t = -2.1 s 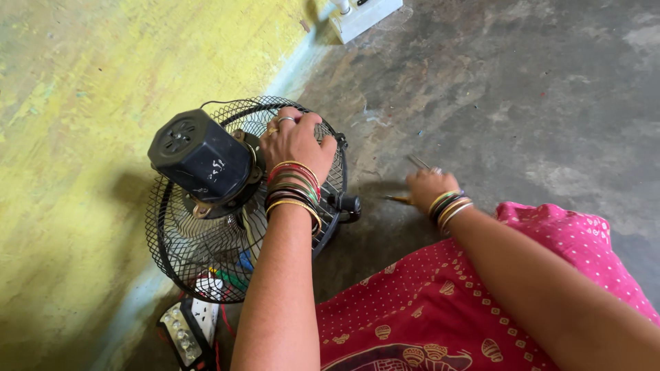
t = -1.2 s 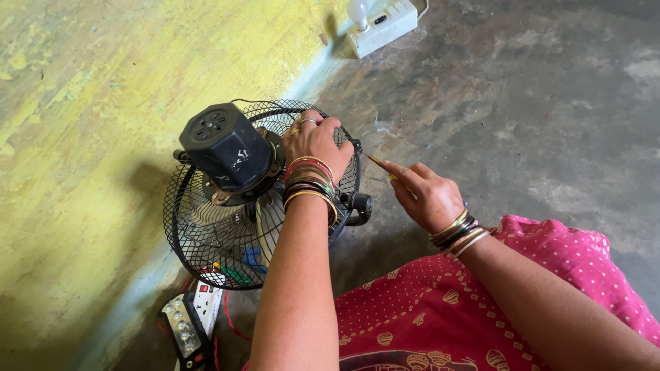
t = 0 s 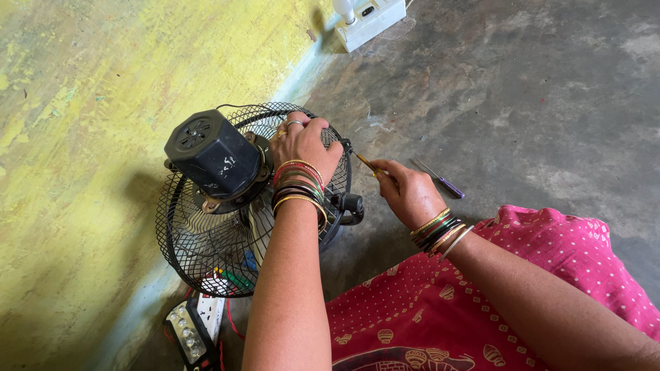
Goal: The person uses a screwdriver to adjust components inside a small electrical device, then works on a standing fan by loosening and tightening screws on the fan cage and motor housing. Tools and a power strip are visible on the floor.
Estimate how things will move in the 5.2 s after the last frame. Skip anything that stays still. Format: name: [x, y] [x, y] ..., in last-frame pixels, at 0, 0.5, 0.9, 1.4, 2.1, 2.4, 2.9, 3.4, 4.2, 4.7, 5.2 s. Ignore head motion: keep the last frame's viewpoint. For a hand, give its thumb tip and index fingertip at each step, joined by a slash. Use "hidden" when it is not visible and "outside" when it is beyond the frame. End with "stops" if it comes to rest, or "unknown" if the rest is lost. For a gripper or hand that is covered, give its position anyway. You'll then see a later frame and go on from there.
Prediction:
yellow-handled screwdriver: [374, 170] [372, 172] [368, 177] [371, 168] [369, 168] [367, 165] [368, 158] [369, 158] [369, 157] [369, 158] [365, 179]
right hand: [380, 178]/[374, 163] [377, 175]/[372, 171] [370, 175]/[369, 176] [370, 176]/[377, 167] [371, 161]/[372, 167] [366, 171]/[371, 169] [370, 162]/[372, 162] [371, 169]/[375, 159] [380, 172]/[374, 163] [364, 164]/[370, 154] [366, 184]/[368, 178]

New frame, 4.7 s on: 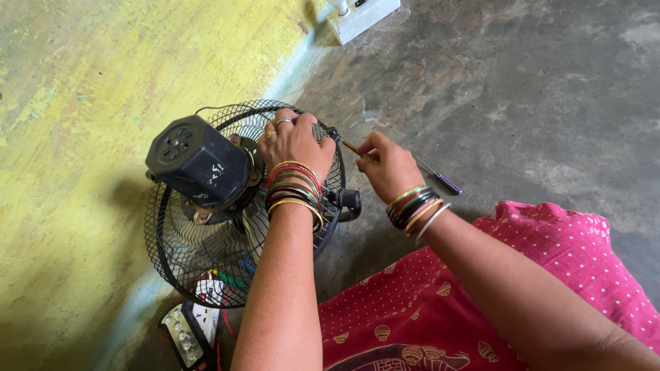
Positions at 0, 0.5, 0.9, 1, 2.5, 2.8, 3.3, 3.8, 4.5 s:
yellow-handled screwdriver: [362, 155] [358, 176] [347, 193] [348, 195] [364, 171] [366, 173] [358, 164] [363, 169] [354, 160]
left hand: [324, 140]/[310, 122] [323, 138]/[307, 122] [319, 151]/[310, 134] stops
right hand: [357, 160]/[363, 150] [359, 181]/[361, 174] [347, 197]/[351, 188] [345, 199]/[350, 189] [365, 179]/[363, 164] [372, 170]/[362, 167] [368, 179]/[360, 163] [362, 170]/[367, 162] [366, 172]/[370, 165]

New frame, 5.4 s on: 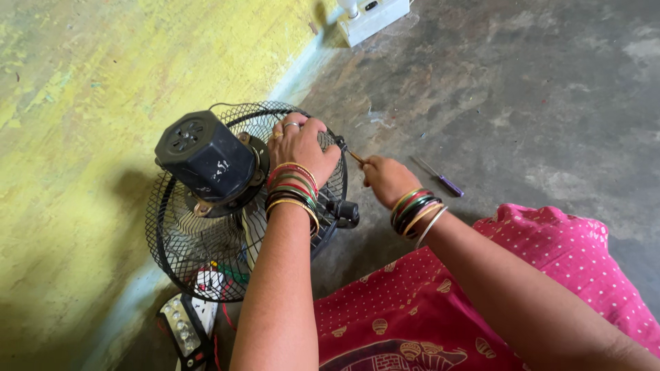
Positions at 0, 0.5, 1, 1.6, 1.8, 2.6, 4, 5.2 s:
yellow-handled screwdriver: [364, 163] [362, 162] [360, 167] [363, 164] [359, 162] [363, 159] [359, 161] [358, 133]
right hand: [364, 166]/[358, 167] [361, 170]/[361, 172] [360, 165]/[350, 177] [359, 174]/[363, 169] [360, 167]/[353, 171] [362, 169]/[365, 156] [361, 165]/[357, 169] [353, 135]/[354, 149]

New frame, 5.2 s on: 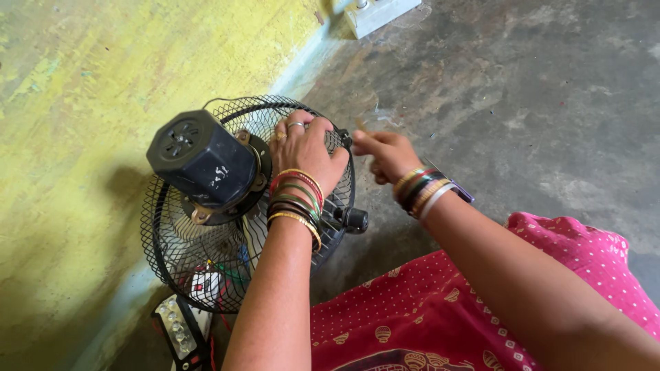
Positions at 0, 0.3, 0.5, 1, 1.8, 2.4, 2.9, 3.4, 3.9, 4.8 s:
black wire-cage fan: [246, 203] [249, 202] [255, 201] [281, 190] [278, 193] [278, 194] [271, 193] [263, 189] [249, 194] [246, 194]
yellow-handled screwdriver: [366, 134] [370, 147] [386, 151] [395, 161] [398, 163] [400, 163] [401, 153] [400, 159] [380, 177] [380, 184]
left hand: [338, 152]/[328, 131] [344, 170]/[337, 146] [345, 194]/[343, 163] [353, 213]/[360, 178] [356, 211]/[363, 181] [353, 204]/[357, 176] [348, 191]/[353, 166] [342, 171]/[344, 149] [335, 162]/[332, 144] [332, 163]/[330, 144]
right hand: [361, 136]/[361, 150] [359, 157]/[365, 165] [378, 167]/[370, 164] [385, 186]/[380, 178] [385, 183]/[384, 180] [394, 183]/[381, 174] [406, 163]/[387, 151] [408, 173]/[393, 149] [384, 188]/[371, 170] [383, 176]/[366, 177]

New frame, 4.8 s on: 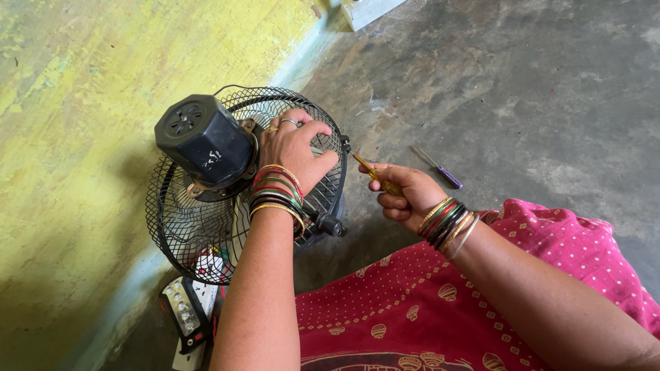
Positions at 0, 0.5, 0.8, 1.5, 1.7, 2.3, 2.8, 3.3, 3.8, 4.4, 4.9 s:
black wire-cage fan: [244, 185] [242, 186] [242, 185] [245, 187] [246, 187] [238, 191] [236, 197] [235, 197] [237, 199] [240, 195] [243, 190]
yellow-handled screwdriver: [376, 176] [370, 178] [368, 178] [368, 175] [372, 171] [374, 175] [372, 166] [374, 162] [375, 172] [383, 173] [385, 169]
right hand: [379, 168]/[362, 170] [377, 175]/[359, 174] [376, 174]/[361, 173] [374, 176]/[366, 173] [378, 178]/[372, 171] [378, 170]/[368, 168] [373, 170]/[371, 161] [373, 173]/[372, 156] [379, 169]/[375, 168] [392, 178]/[379, 168] [392, 173]/[381, 163]

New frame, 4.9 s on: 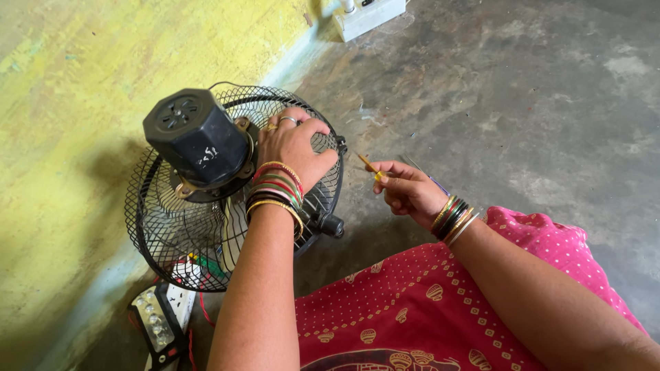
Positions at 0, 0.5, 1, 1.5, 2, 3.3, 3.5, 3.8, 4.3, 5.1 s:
black wire-cage fan: [234, 189] [234, 187] [233, 189] [234, 188] [237, 187] [245, 208] [239, 214] [247, 208] [219, 205] [223, 166]
yellow-handled screwdriver: [376, 174] [387, 164] [385, 167] [378, 167] [376, 176] [289, 135] [240, 108] [210, 108] [232, 118] [277, 119]
left hand: [330, 154]/[324, 137] [328, 152]/[325, 133] [328, 154]/[324, 135] [329, 154]/[325, 136] [330, 153]/[327, 135] [213, 244]/[181, 234] [217, 256]/[187, 246] [215, 243]/[203, 250] [243, 184]/[145, 148] [282, 178]/[181, 180]
right hand: [384, 178]/[372, 168] [393, 167]/[379, 160] [392, 172]/[379, 164] [386, 180]/[373, 158] [382, 185]/[375, 168] [289, 158]/[290, 134] [244, 132]/[243, 108] [217, 130]/[217, 121] [227, 136]/[230, 128] [269, 155]/[271, 145]

